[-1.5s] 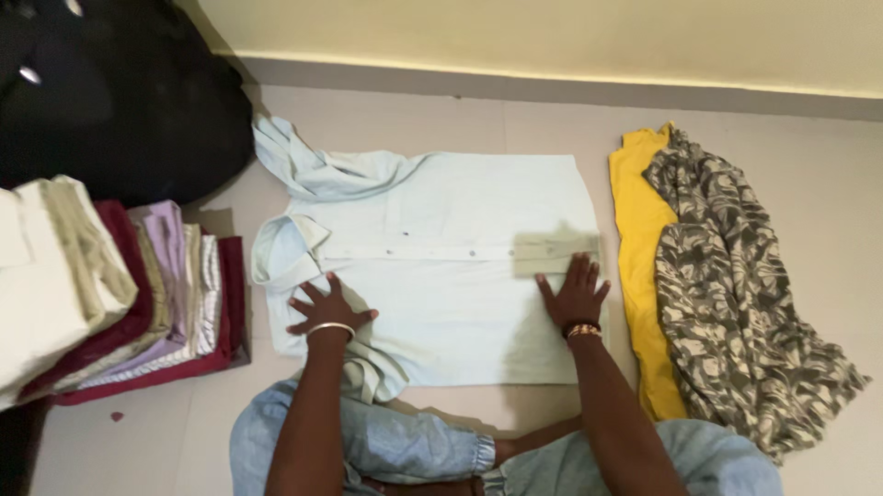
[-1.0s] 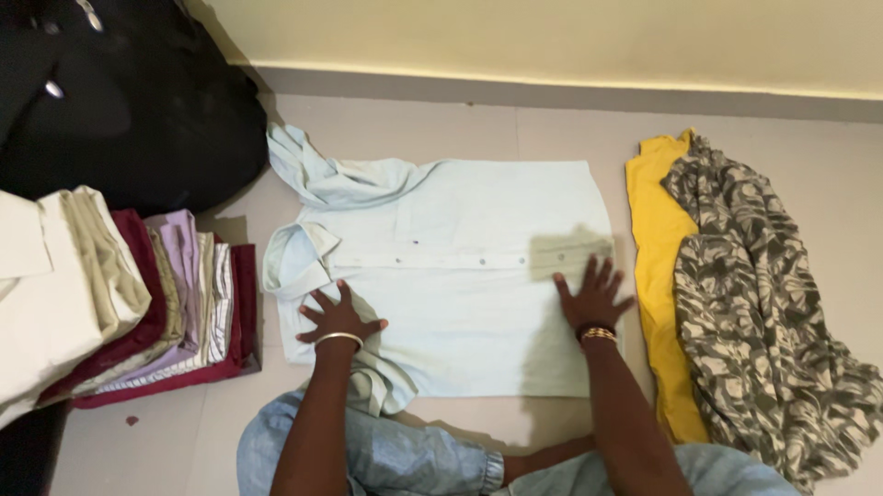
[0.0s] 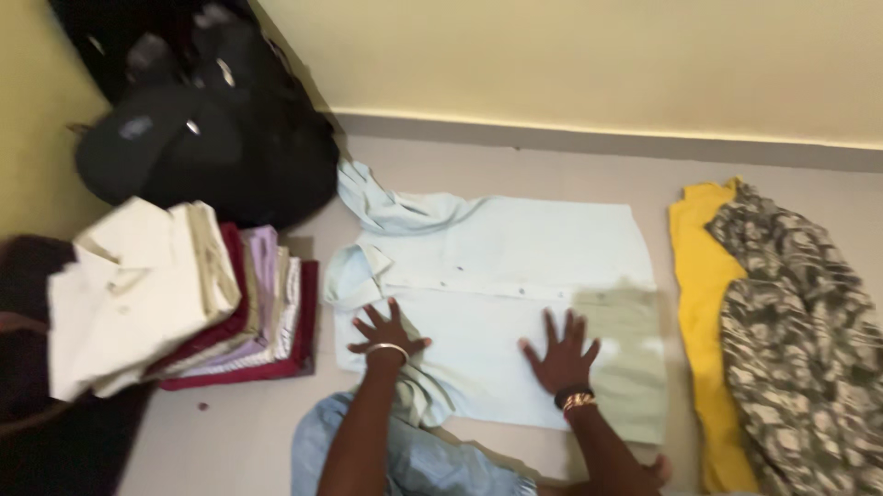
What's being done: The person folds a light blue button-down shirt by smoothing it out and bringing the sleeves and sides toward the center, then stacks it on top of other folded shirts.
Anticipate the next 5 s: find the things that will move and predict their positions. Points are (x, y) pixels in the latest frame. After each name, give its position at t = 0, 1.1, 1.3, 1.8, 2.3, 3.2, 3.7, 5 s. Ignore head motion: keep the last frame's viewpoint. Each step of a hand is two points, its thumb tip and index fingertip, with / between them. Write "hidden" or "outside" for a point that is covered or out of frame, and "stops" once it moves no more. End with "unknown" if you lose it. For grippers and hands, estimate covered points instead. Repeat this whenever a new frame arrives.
light blue button-down shirt: (494, 299) (492, 283) (499, 289) (523, 314) stops
left hand: (432, 342)/(390, 298) (436, 310)/(411, 275) (438, 304)/(407, 270) (442, 310)/(407, 278) (430, 213)/(412, 196) (426, 203)/(400, 186) (441, 207)/(414, 191) (494, 354)/(437, 321)
right hand: (524, 340)/(554, 308) (374, 215)/(385, 206) (400, 166)/(405, 151) (547, 252)/(573, 227) (501, 223)/(514, 195) (599, 204)/(629, 186) (531, 258)/(552, 230) (533, 388)/(551, 351)

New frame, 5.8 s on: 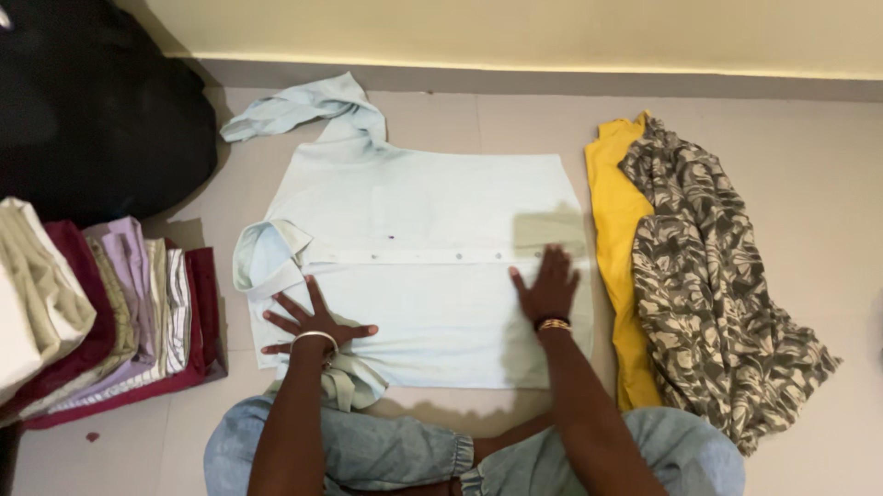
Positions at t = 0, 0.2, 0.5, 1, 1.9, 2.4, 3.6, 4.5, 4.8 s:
light blue button-down shirt: (425, 265) (425, 265) (425, 265) (425, 265) (425, 265) (464, 296) (462, 283) (453, 278) (561, 162)
left hand: (377, 326)/(304, 274) (375, 327)/(299, 278) (433, 333)/(410, 307) (329, 338)/(298, 323) (419, 310)/(383, 267) (384, 345)/(351, 292) (280, 318)/(236, 306) (306, 214)/(275, 188) outside
right hand: (513, 271)/(552, 246) (526, 269)/(572, 253) (432, 336)/(453, 296) (452, 331)/(483, 290) (431, 334)/(460, 279) (472, 354)/(497, 307) (312, 170)/(315, 159) (617, 206)/(615, 196) outside

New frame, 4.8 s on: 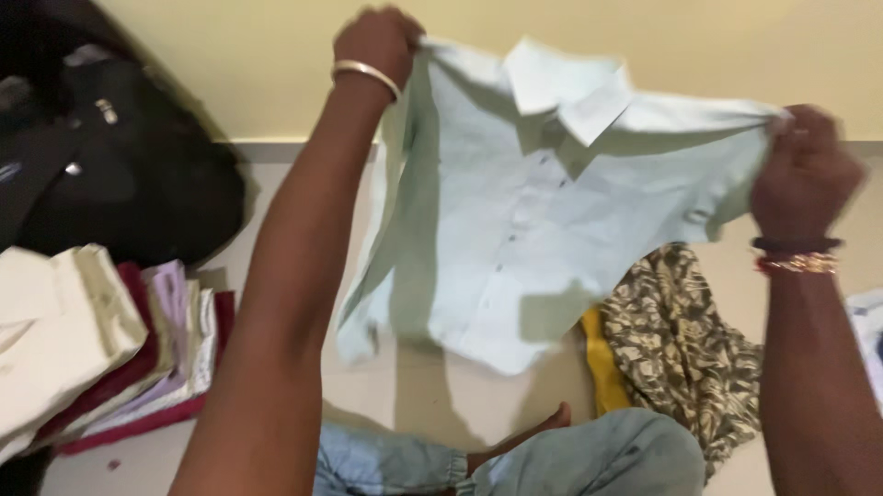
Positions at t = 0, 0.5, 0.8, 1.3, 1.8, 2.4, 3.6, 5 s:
light blue button-down shirt: (538, 207) (443, 221) (402, 264) (375, 281) (427, 317) (420, 323) (422, 318) (418, 279)
left hand: (402, 44)/(415, 42) (324, 169)/(334, 173) (297, 197)/(289, 187) (397, 369)/(376, 325) (401, 366)/(370, 327) (377, 409)/(357, 371) (383, 244)/(354, 220) (385, 234)/(348, 210)
right hand: (785, 140)/(776, 140) (506, 348)/(488, 327) (323, 370)/(309, 346) (468, 347)/(482, 314) (496, 366)/(524, 341) (480, 387)/(512, 389) (445, 248)/(456, 220) (524, 266)/(545, 241)

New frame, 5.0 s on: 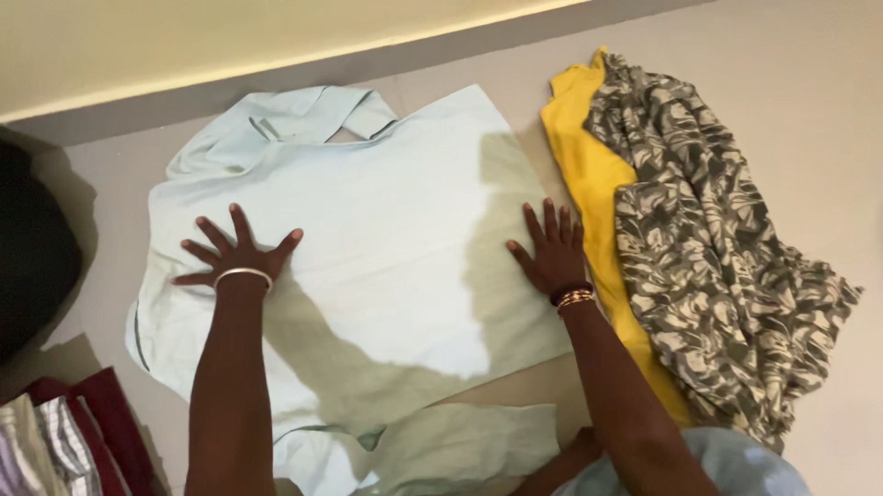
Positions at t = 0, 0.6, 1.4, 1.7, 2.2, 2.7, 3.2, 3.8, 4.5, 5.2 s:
light blue button-down shirt: (366, 262) (366, 262) (384, 266) (380, 275) (371, 283) (367, 262) (378, 270) (381, 265) (377, 252) (386, 254)
left hand: (302, 235)/(232, 206) (324, 393)/(257, 383) (244, 490)/(228, 460) outside/(312, 464) outside (230, 367)/(196, 365) (243, 399)/(195, 367) (246, 391)/(232, 389) (232, 377)/(191, 366) (223, 446)/(208, 435)
right hand: (508, 244)/(530, 203) (513, 324)/(537, 289) (467, 486)/(472, 446) (492, 452)/(483, 436) (574, 389)/(571, 379) (471, 346)/(483, 307) (457, 407)/(462, 398) (517, 306)/(524, 263) (543, 275)/(558, 268) (563, 286)/(583, 272)

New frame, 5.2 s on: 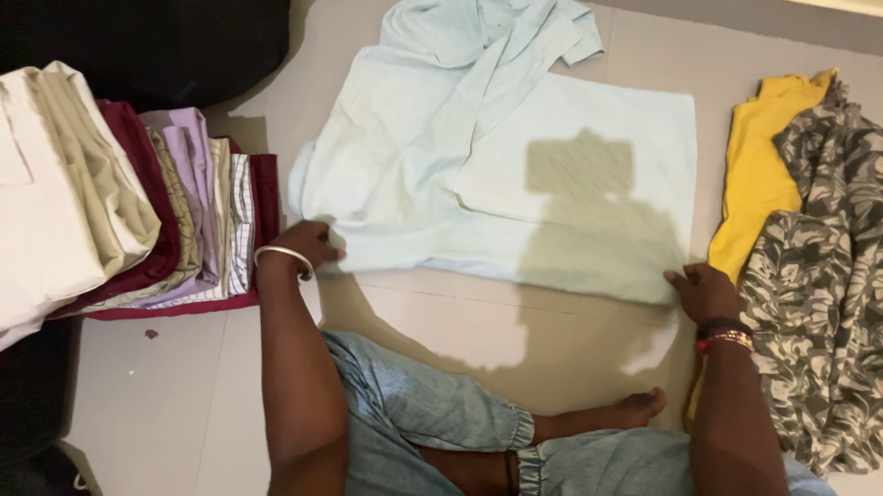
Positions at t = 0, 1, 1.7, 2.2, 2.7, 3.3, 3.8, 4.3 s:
light blue button-down shirt: (504, 176) (502, 207) (478, 200) (472, 191) (472, 190) (482, 208) (498, 207) (503, 202)
left hand: (345, 259)/(330, 247) (350, 278)/(339, 267) (390, 240)/(358, 249) (384, 219)/(357, 226) (384, 238)/(362, 226) (379, 226)/(360, 222) (366, 258)/(362, 249) (363, 284)/(357, 270)
right hand: (667, 273)/(689, 270) (675, 281)/(693, 276) (526, 109)/(537, 112) (501, 41)/(523, 38) outside/(608, 1) (721, 198)/(716, 205) (677, 252)/(656, 251) (649, 254)/(656, 227)

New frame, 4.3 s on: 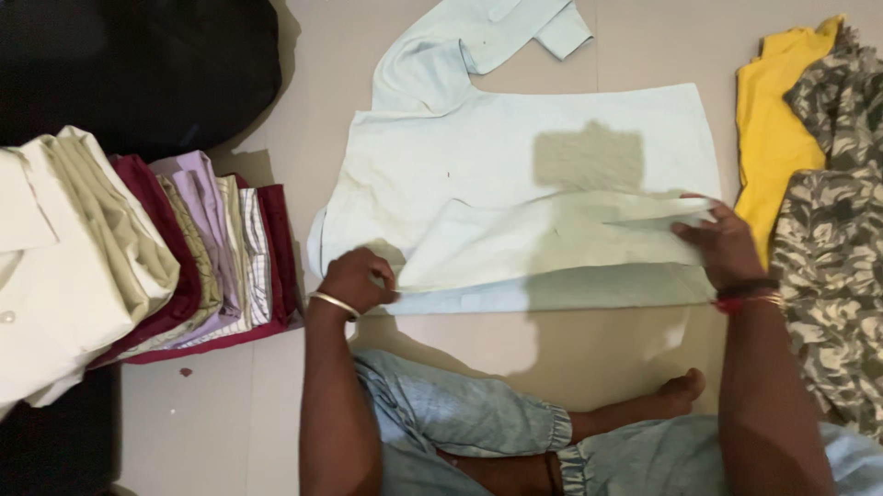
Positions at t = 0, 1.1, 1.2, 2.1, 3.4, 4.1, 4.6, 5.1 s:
light blue button-down shirt: (524, 200) (523, 204) (525, 203) (502, 207) (502, 247) (498, 256) (503, 256) (503, 271)
left hand: (396, 299)/(389, 286) (413, 232)/(410, 237) (416, 235)/(410, 240) (411, 249)/(397, 247) (408, 240)/(395, 211) (401, 226)/(380, 200) (371, 186)/(370, 177) (336, 203)/(345, 199)
right hand: (681, 233)/(685, 203) (460, 306)/(456, 294) (455, 306)/(450, 294) (626, 259)/(639, 266) (471, 237)/(472, 230) (571, 121)/(574, 110) (661, 145)/(687, 117) (690, 203)/(695, 198)

